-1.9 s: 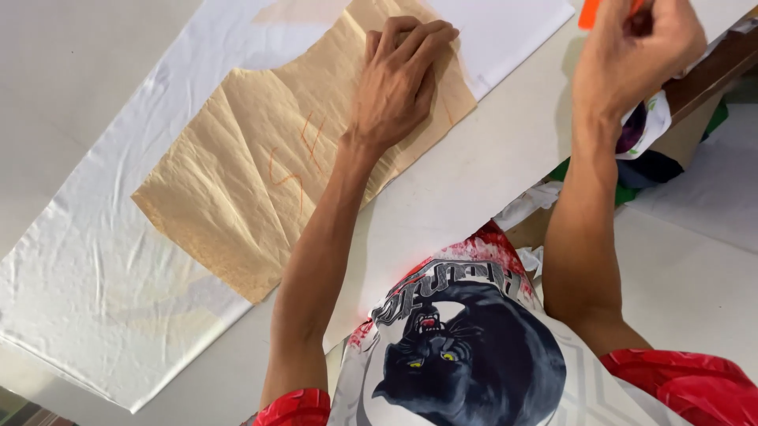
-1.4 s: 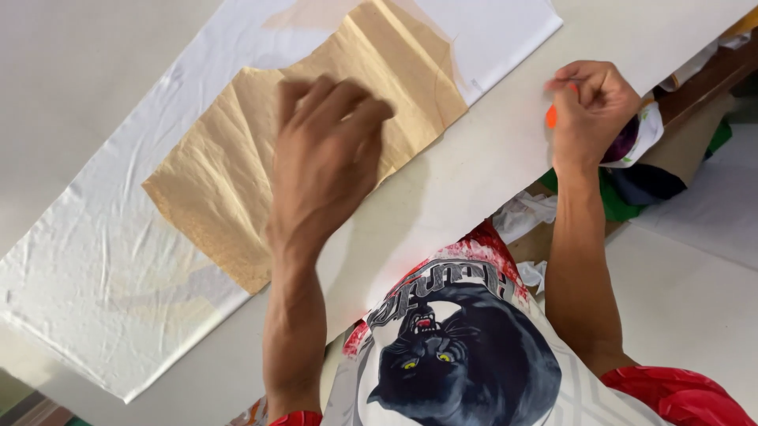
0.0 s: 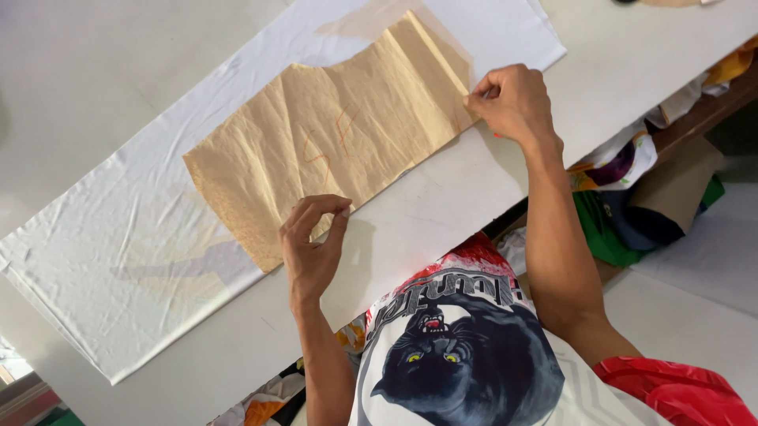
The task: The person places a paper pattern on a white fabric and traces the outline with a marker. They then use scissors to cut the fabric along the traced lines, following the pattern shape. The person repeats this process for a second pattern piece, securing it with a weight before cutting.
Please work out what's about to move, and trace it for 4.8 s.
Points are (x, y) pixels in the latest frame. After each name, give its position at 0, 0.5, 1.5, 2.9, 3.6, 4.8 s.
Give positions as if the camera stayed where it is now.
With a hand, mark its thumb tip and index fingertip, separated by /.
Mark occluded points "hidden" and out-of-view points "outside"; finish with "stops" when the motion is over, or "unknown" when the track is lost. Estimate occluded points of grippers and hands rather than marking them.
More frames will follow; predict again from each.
brown paper pattern: (334, 140) (266, 160) (272, 189) stops
orange tailor's chalk: (495, 128) (396, 153) (180, 209) stops
curved beige cardboard template: hidden hidden hidden outside (443, 179) (419, 88)
left hand: (342, 210)/(350, 207) (177, 286)/(180, 268) (208, 253)/(211, 250) (495, 155)/(499, 150) (417, 129)/(420, 77) (399, 92)/(423, 66)
right hand: (468, 100)/(472, 108) (245, 239)/(250, 234) (703, 113)/(680, 127) outside (458, 160)/(435, 145) (403, 180)/(402, 163)

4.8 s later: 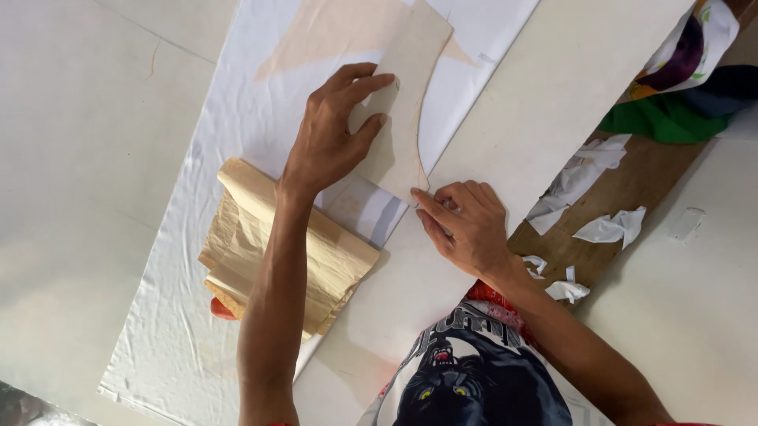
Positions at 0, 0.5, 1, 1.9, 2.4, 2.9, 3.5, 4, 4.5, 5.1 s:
left hand: (376, 118)/(390, 78) (371, 113)/(381, 77) (375, 115)/(388, 83) (372, 114)/(386, 84) (374, 112)/(387, 82) (377, 110)/(392, 74) (381, 86)/(432, 50) (377, 89)/(433, 50) (416, 156)/(436, 53) (405, 165)/(437, 53)

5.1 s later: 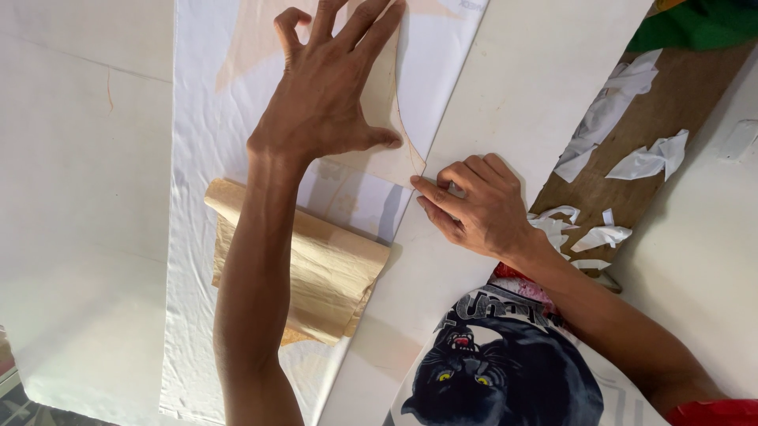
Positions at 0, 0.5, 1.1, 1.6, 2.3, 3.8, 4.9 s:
orange tailor's chalk: (247, 329) (247, 329) (247, 329) (247, 329) (247, 329) (454, 11) (403, 12)
left hand: (393, 151)/(401, 13) (397, 155)/(398, 7) (394, 154)/(393, 10) (403, 156)/(406, 28) (407, 64)/(428, 4) (397, 154)/(389, 16) (396, 149)/(383, 22)
right hand: (423, 188)/(411, 182) (424, 197)/(417, 184) outside outside (294, 262)/(237, 263) outside (404, 4)/(421, 5)

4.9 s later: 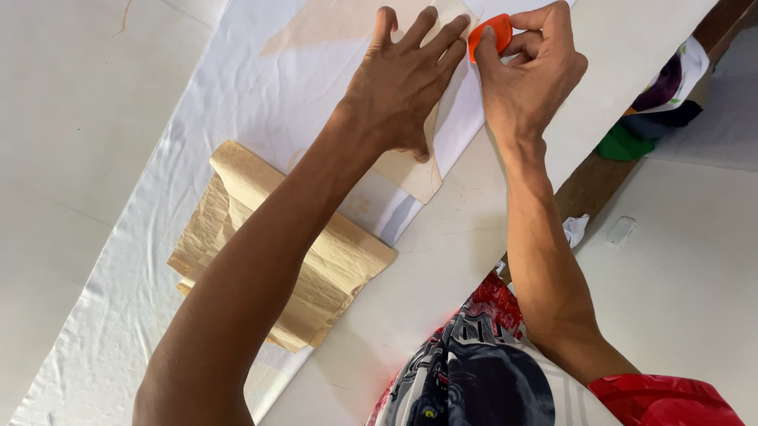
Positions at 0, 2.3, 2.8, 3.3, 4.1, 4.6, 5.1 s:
orange tailor's chalk: (489, 38) (469, 185) (455, 144) (516, 212) (523, 215) (523, 212) (519, 208)
right hand: (492, 32)/(511, 37) (463, 179)/(472, 172) (452, 140)/(464, 131) (518, 202)/(513, 200) (522, 207)/(511, 217) (520, 205)/(507, 210) (516, 207)/(504, 205)

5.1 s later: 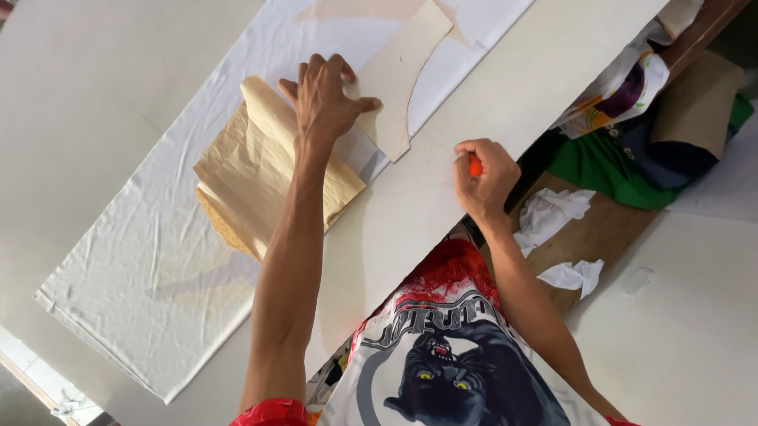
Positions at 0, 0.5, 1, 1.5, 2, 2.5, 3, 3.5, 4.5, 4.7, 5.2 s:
brown paper pattern: (267, 172) (267, 172) (267, 172) (267, 172) (267, 172) (267, 172) (271, 184) (259, 182) (321, 135) (319, 137) (286, 153)
orange tailor's chalk: (475, 166) (510, 151) (529, 99) (523, 83) stops
curved beige cardboard template: (393, 80) (385, 75) (306, 261) (322, 322) outside outside hidden hidden hidden hidden hidden
left hand: (383, 110)/(349, 84) (360, 115)/(338, 106) (327, 291)/(311, 292) (360, 327)/(337, 337) (501, 94)/(482, 88) (451, 167)/(450, 161) (268, 251)/(265, 269) (282, 218)/(281, 224) (327, 145)/(314, 137) (342, 148)/(324, 140) (322, 153)/(316, 142)
right hand: (465, 154)/(456, 153) (509, 134)/(495, 135) (528, 96)/(507, 90) (530, 99)/(508, 79) outside outside outside (439, 79)/(435, 76) (382, 30)/(405, 27) (380, 50)/(399, 45) (358, 136)/(344, 95)

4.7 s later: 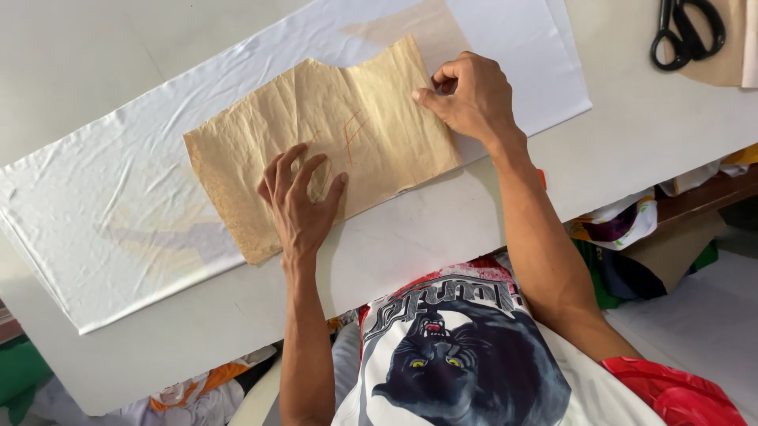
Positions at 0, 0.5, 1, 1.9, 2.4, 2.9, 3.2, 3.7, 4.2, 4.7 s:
brown paper pattern: (326, 148) (286, 158) stops
black tailor's shears with gold bolt: (680, 17) (680, 17) (680, 17) (687, 10) (670, 42) (729, 179) (500, 273) (416, 285) (404, 262) (405, 257)
left hand: (342, 176)/(326, 162) (320, 172)/(318, 160) (92, 220)/(78, 216) (360, 133)/(359, 130) (400, 128)/(395, 112) (397, 142)/(393, 111) (388, 152)/(384, 118) (390, 150)/(383, 120) (394, 146)/(389, 106) (397, 145)/(391, 108)
right hand: (416, 98)/(436, 98) (356, 193)/(359, 145) (574, 194)/(577, 193) (674, 41)/(679, 13) (667, 52)/(683, 53) (702, 190)/(712, 161) (501, 330)/(496, 287) (396, 333)/(425, 303) (400, 312)/(412, 286) (383, 308)/(411, 280)

